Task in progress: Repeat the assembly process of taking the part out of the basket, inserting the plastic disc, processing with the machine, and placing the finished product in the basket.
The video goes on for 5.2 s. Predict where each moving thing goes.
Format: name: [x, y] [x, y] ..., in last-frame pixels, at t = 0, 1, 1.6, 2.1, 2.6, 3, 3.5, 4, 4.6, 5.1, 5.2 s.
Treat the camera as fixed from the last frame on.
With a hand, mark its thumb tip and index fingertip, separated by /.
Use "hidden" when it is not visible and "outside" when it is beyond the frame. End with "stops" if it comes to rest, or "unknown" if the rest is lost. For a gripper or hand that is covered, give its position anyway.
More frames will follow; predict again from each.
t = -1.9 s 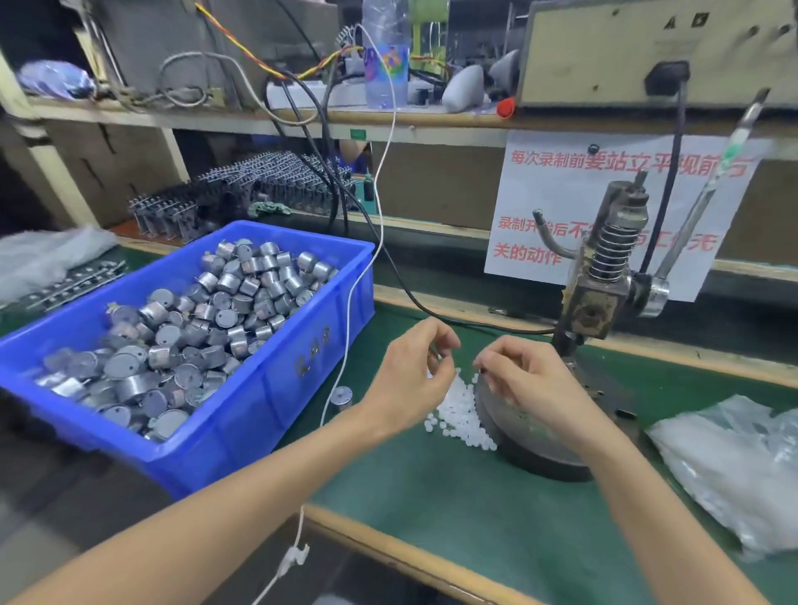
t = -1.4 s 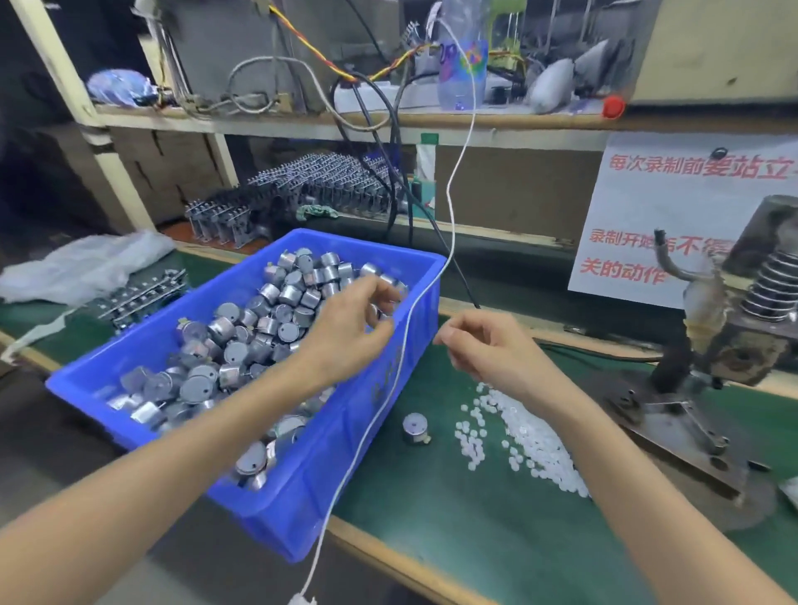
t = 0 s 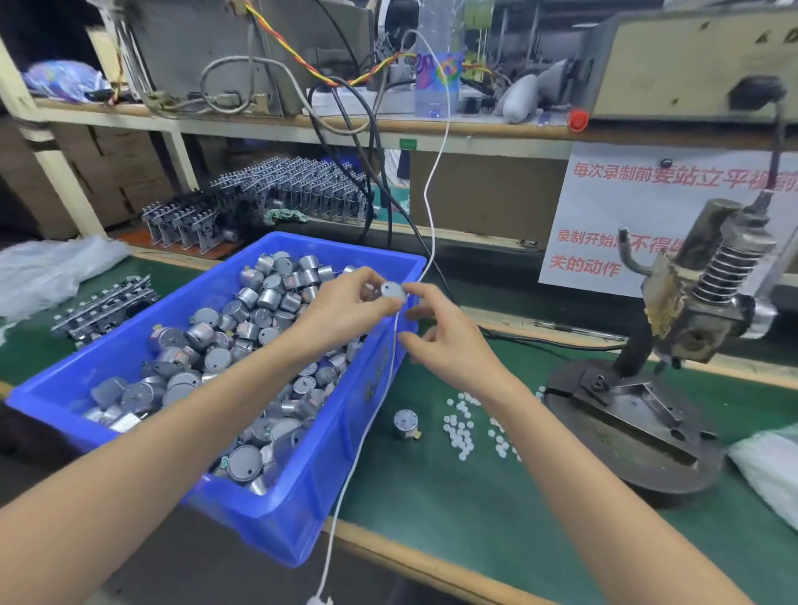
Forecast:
silver cylindrical motor: [391, 292] [539, 440] [535, 459] [528, 462] [535, 458] [529, 463] stops
left hand: [408, 296]/[393, 291] [509, 438]/[505, 438] [519, 480]/[517, 459] [512, 476]/[517, 451] [519, 474]/[517, 451] stops
right hand: [399, 331]/[395, 289] [536, 447]/[528, 423] [535, 467]/[529, 439] [523, 467]/[519, 442] stops

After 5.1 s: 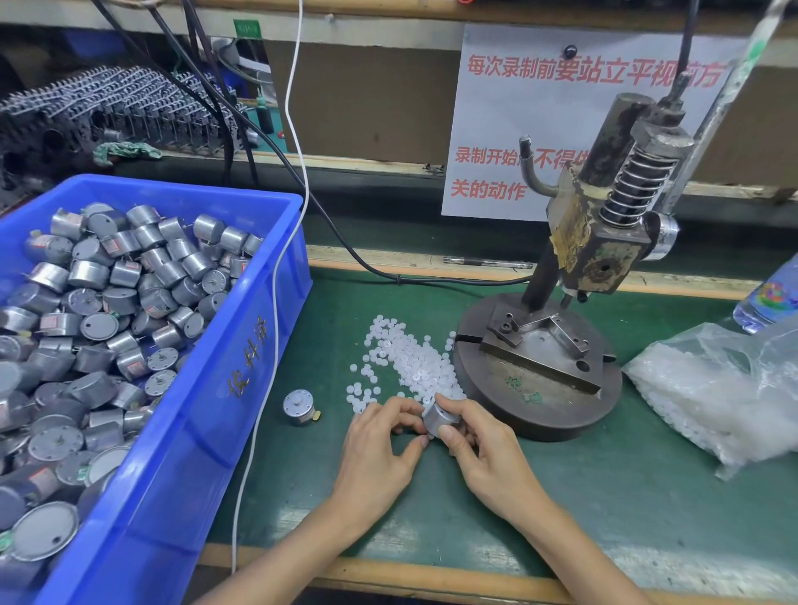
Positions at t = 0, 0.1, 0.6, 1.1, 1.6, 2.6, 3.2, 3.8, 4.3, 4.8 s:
silver cylindrical motor: [439, 418] [439, 418] [433, 424] [431, 424] [551, 366] [549, 331] [547, 330] [547, 330] [549, 328] [625, 413]
metal press lever: [719, 111] [719, 111] [719, 111] [719, 111] [719, 111] [708, 124] outside outside [730, 109] [730, 109]
small white plastic disc: [430, 437] [430, 437] [471, 415] [513, 392] [555, 369] [551, 323] [549, 323] [549, 325] [551, 321] [626, 411]
left hand: [430, 434]/[429, 413] [429, 434]/[427, 413] [426, 438]/[428, 413] [417, 446]/[429, 402] [555, 385]/[558, 347] [561, 336]/[543, 314] [558, 337]/[539, 313] [557, 339]/[540, 316] [560, 333]/[543, 305] [631, 429]/[623, 397]
right hand: [440, 425]/[431, 399] [440, 424]/[431, 400] [435, 435]/[422, 403] [433, 439]/[420, 409] [560, 335]/[556, 361] outside outside outside [704, 217]/[715, 183] [641, 420]/[622, 415]

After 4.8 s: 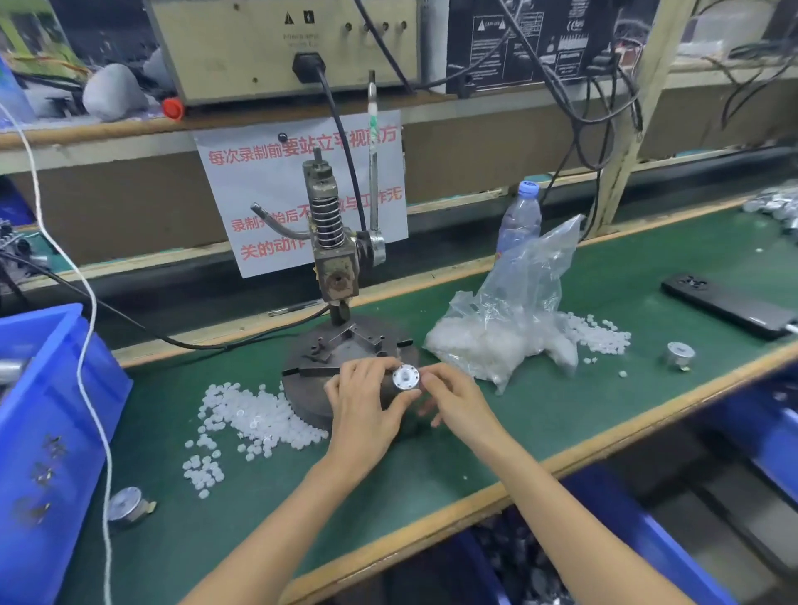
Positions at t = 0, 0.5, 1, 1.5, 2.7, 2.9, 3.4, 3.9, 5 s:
silver cylindrical motor: [407, 377] [599, 454] [624, 585] outside hidden hidden hidden hidden hidden
small white plastic disc: [409, 375] [600, 455] hidden hidden hidden hidden hidden hidden hidden
left hand: [416, 387]/[404, 366] [608, 469]/[600, 442] [621, 571]/[615, 548] [615, 565]/[617, 548] [319, 316]/[320, 289] [158, 323]/[151, 293] outside outside [200, 486]/[182, 485]
right hand: [425, 377]/[410, 380] [610, 449]/[591, 449] [634, 580]/[635, 594] [639, 597]/[625, 598] [352, 325]/[340, 330] [225, 328]/[211, 337] outside outside [259, 453]/[251, 426]

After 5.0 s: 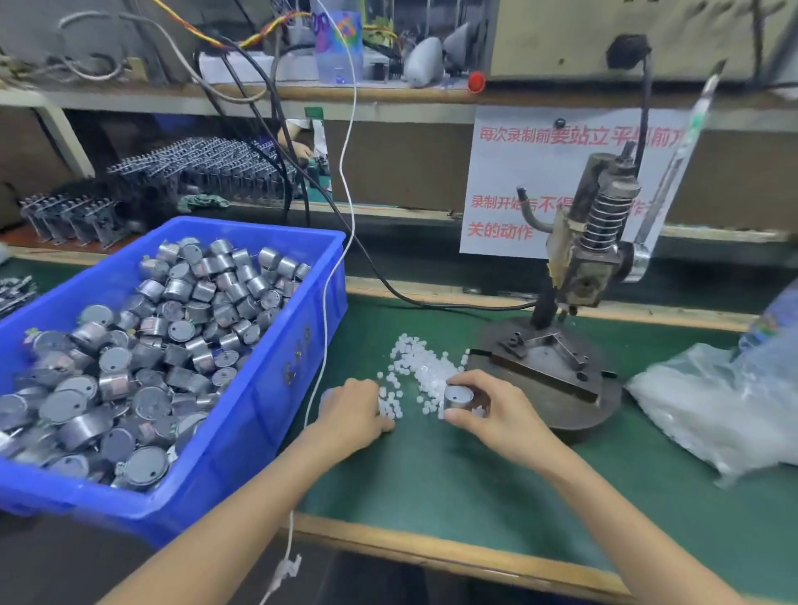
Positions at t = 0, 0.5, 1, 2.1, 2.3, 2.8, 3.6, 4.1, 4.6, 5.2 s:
silver cylindrical motor: [459, 398] [464, 422] [458, 423] [452, 427] [447, 430] [448, 425] [516, 392] [552, 347] stops
metal press lever: [680, 160] [680, 160] [680, 160] [680, 160] [680, 160] [680, 160] [680, 160] [680, 160] [671, 167] [754, 225]
small white plastic disc: hidden hidden [441, 439] [440, 442] [450, 436] [476, 419] [520, 390] [555, 341] stops
left hand: [385, 414]/[371, 406] [434, 427]/[440, 434] [425, 421]/[437, 413] [439, 430]/[437, 430] [432, 431]/[435, 429] [438, 419]/[447, 414] [510, 409]/[532, 373] [564, 356]/[546, 336] stops
right hand: [442, 412]/[444, 386] [459, 432]/[455, 405] [454, 432]/[452, 418] [450, 433]/[448, 420] [447, 437]/[442, 421] [447, 442]/[439, 422] [521, 374]/[516, 390] [590, 378]/[582, 366] [681, 149]/[691, 140] [740, 211]/[723, 228]

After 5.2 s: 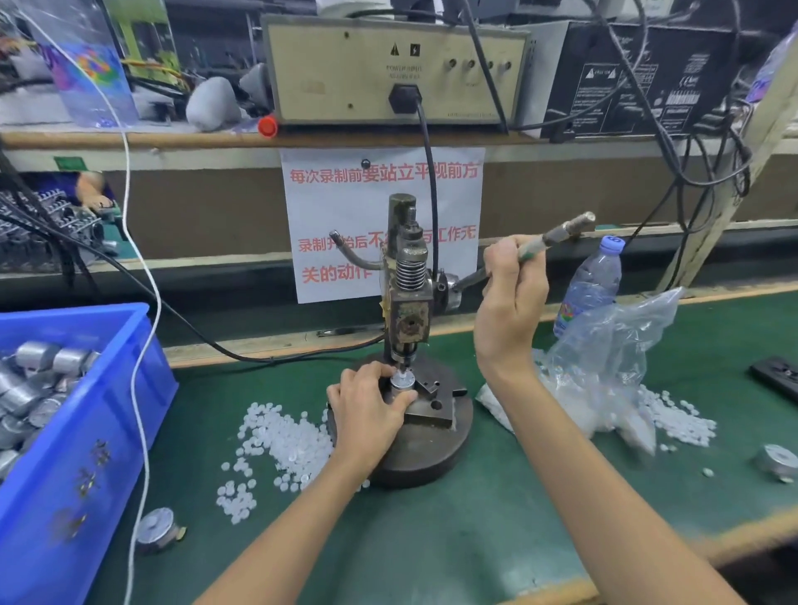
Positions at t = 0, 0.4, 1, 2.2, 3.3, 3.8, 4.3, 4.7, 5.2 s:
silver cylindrical motor: [403, 380] [402, 381] [402, 382] outside hidden hidden hidden hidden hidden
metal press lever: [517, 254] [497, 214] [465, 193] stops
left hand: [413, 384]/[395, 369] [413, 385]/[394, 370] [414, 386]/[393, 369] outside [608, 524]/[621, 494] [254, 372]/[269, 341] outside outside outside
right hand: [506, 243]/[497, 260] [490, 193]/[482, 216] [462, 380]/[453, 372] outside [639, 492]/[627, 507] [302, 349]/[296, 356] outside outside outside

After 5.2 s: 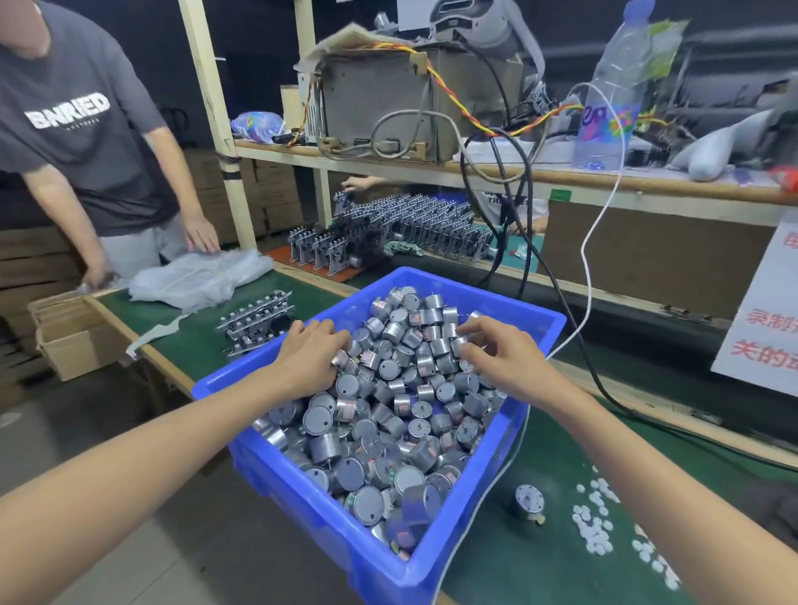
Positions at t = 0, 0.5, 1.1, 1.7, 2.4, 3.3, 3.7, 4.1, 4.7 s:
silver cylindrical motor: [339, 358] [466, 350] [720, 551] [772, 588] outside outside outside outside outside
left hand: [333, 356]/[349, 339] [476, 361]/[462, 345] [734, 541]/[703, 548] [681, 577]/[658, 567] [678, 592]/outside outside/[674, 590] outside/[674, 591] [667, 603]/[669, 582] outside/[771, 590]
right hand: [459, 341]/[452, 333] [541, 353]/[528, 343] [718, 580]/[715, 544] [749, 601]/[757, 585] outside/[730, 582] outside/[693, 578] outside/[690, 582] outside/[680, 579] [764, 592]/[732, 603]

